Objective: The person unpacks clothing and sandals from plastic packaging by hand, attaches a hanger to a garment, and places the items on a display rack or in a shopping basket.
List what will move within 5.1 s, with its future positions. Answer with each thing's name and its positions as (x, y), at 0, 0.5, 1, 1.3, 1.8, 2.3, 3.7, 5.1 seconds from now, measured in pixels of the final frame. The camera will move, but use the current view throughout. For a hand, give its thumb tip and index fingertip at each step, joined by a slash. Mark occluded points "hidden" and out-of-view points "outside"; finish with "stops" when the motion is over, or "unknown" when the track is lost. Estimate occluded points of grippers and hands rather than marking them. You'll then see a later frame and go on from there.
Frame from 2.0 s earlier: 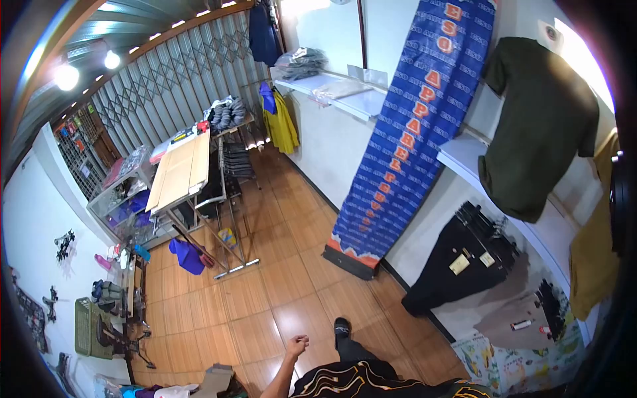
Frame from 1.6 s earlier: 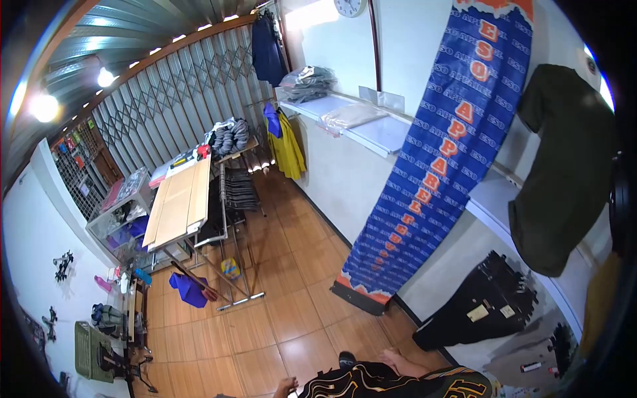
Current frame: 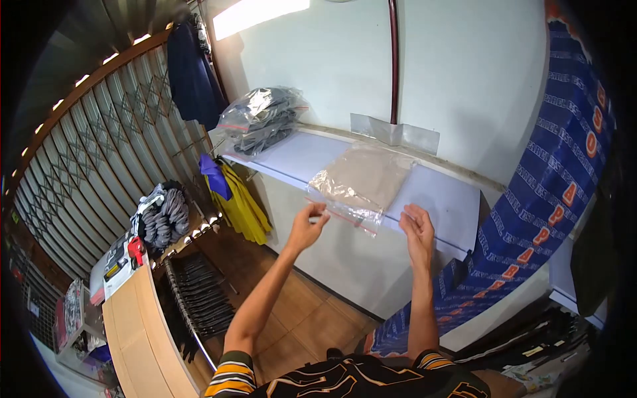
beige trousers: (364, 178) (366, 177) (344, 197) (310, 230) (205, 365) outside (129, 363) (125, 373)
clear plastic bag: (360, 186) (361, 185) (341, 208) (310, 244) (217, 368) outside (145, 364) (145, 371)
left hand: (328, 216)/(324, 209) (329, 173)/(316, 168) (306, 183)/(309, 183) (266, 231)/(270, 231) (182, 384)/(183, 380) outside (135, 384)/(128, 380) (163, 397)/(159, 391)
right hand: (402, 219)/(409, 207) (389, 184)/(402, 178) (380, 226)/(391, 217) (342, 253)/(344, 241) (235, 363)/(227, 348) outside (157, 371)/(162, 362) (172, 393)/(173, 394)

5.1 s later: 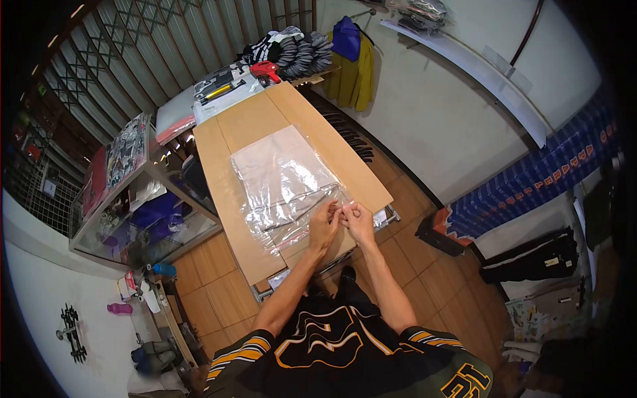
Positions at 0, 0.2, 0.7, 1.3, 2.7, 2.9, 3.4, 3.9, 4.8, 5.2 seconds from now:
left hand: (340, 210)/(336, 201) (338, 209)/(334, 201) (335, 206)/(332, 201) (341, 208)/(340, 205) (318, 204)/(312, 195) (320, 221)/(315, 210) (318, 224)/(315, 221) (306, 227)/(302, 224) (271, 230)/(266, 224) (255, 211)/(248, 207)
right hand: (345, 206)/(344, 209) (344, 207)/(343, 210) (345, 206)/(344, 209) (347, 204)/(345, 208) (339, 212)/(348, 204) (336, 212)/(349, 201) (331, 217)/(347, 200) stops

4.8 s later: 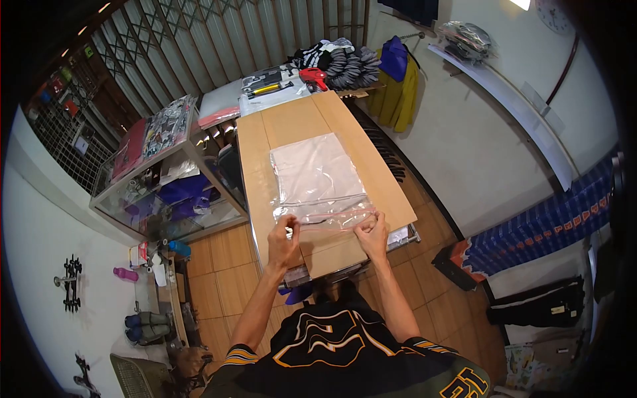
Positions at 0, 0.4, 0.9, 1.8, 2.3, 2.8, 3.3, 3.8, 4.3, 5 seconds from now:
beige trousers: (317, 180) (317, 180) (320, 181) (325, 193) (329, 210) (327, 211) (333, 207) stops
clear plastic bag: (320, 187) (318, 184) (324, 184) (318, 191) (317, 195) (316, 181) (290, 109) (183, 184) (159, 309) (141, 259)
left hand: (297, 225)/(294, 218) (287, 203)/(281, 198) (295, 198)/(286, 187) (288, 161)/(277, 154) (275, 158)/(266, 151) (267, 124)/(268, 129) (240, 49)/(242, 52) (113, 172)/(123, 177) (101, 304)/(107, 306) (107, 254)/(111, 258)
right hand: (358, 226)/(372, 213) (360, 226)/(371, 216) (339, 228)/(337, 218) (335, 235)/(336, 233) (334, 250)/(333, 237) (330, 254)/(331, 229) (330, 253)/(331, 226) (293, 228)/(304, 205) (191, 279)/(192, 280) (166, 212)/(168, 221)

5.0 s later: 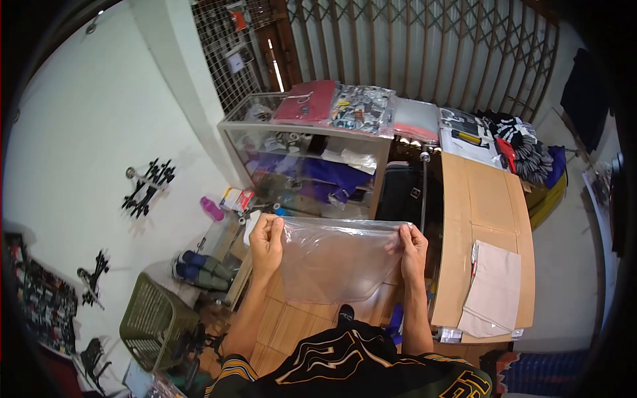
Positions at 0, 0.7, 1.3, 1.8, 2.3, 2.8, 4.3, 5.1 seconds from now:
clear plastic bag: (338, 257) (390, 186) (416, 128) (425, 109) (420, 102) (416, 112) (414, 117) (414, 117)
left hand: (279, 219)/(282, 226) (353, 147)/(355, 151) (394, 95)/(395, 99) (410, 74)/(410, 78) (401, 77)/(401, 79) (413, 108)/(413, 104) (396, 135)/(405, 133) (384, 237)/(392, 229)
right hand: (405, 225)/(396, 233) (446, 173)/(439, 177) (463, 130)/(460, 133) (462, 93)/(463, 97) (434, 93)/(442, 89) (418, 122)/(421, 116) (406, 183)/(411, 185) (385, 291)/(387, 293)

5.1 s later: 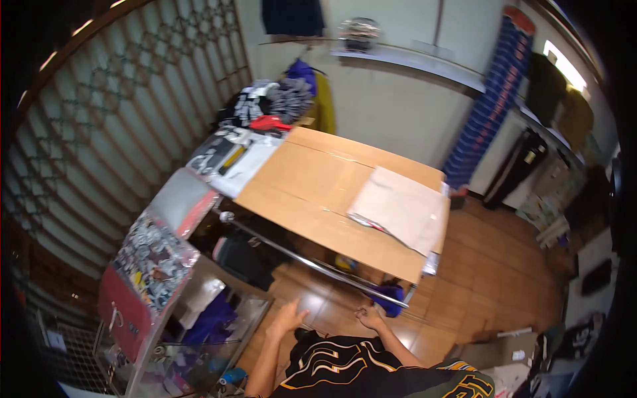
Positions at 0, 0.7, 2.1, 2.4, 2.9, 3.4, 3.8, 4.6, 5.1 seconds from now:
beige trousers: (401, 208) (401, 208) (392, 212) (387, 216) (372, 217) (359, 207) (355, 206) (379, 202) (384, 209)
left hand: (309, 311)/(300, 298) (428, 255)/(418, 241) (431, 224)/(413, 232) (436, 209)/(414, 224) (402, 208)/(382, 227) (368, 195)/(343, 202) (345, 196)/(331, 200) (431, 220)/(425, 218) (432, 218)/(418, 214)
right hand: (357, 314)/(358, 311) (461, 321)/(461, 319) (418, 182)/(411, 177) (396, 186)/(387, 182) (394, 191)/(383, 180) (409, 206)/(399, 190) (407, 207)/(398, 191) (444, 171)/(438, 170) (432, 195)/(425, 185)

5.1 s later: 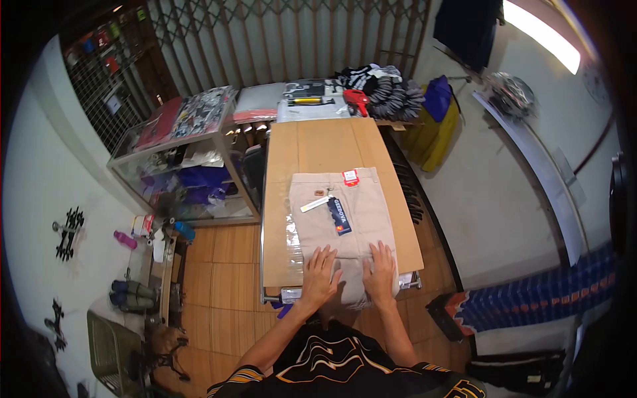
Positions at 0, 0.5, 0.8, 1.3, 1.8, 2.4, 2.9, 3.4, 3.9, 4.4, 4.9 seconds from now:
beige trousers: (342, 231) (341, 216) stops
black clip hanger: hidden hidden hidden (71, 237) (71, 237) (71, 237) (71, 237) (70, 236) (82, 230) (134, 250) (193, 310)
left hand: (341, 274)/(333, 253) (341, 290)/(325, 268) (286, 324)/(286, 312) (181, 356)/(178, 351) (151, 320)/(150, 316) (107, 281)/(108, 280) (69, 265)/(69, 266) (66, 258)/(68, 258) (78, 251)/(79, 250) (118, 256)/(120, 255) (169, 289)/(172, 286)
right hand: (369, 261)/(375, 247) (358, 262)/(365, 245) (301, 270)/(302, 256) (197, 309)/(200, 308) (158, 280)/(164, 282) (111, 246)/(117, 250) (85, 226)/(88, 228) (76, 224)/(78, 228) (89, 214)/(90, 217) (148, 249)/(149, 253) (246, 355)/(250, 347)

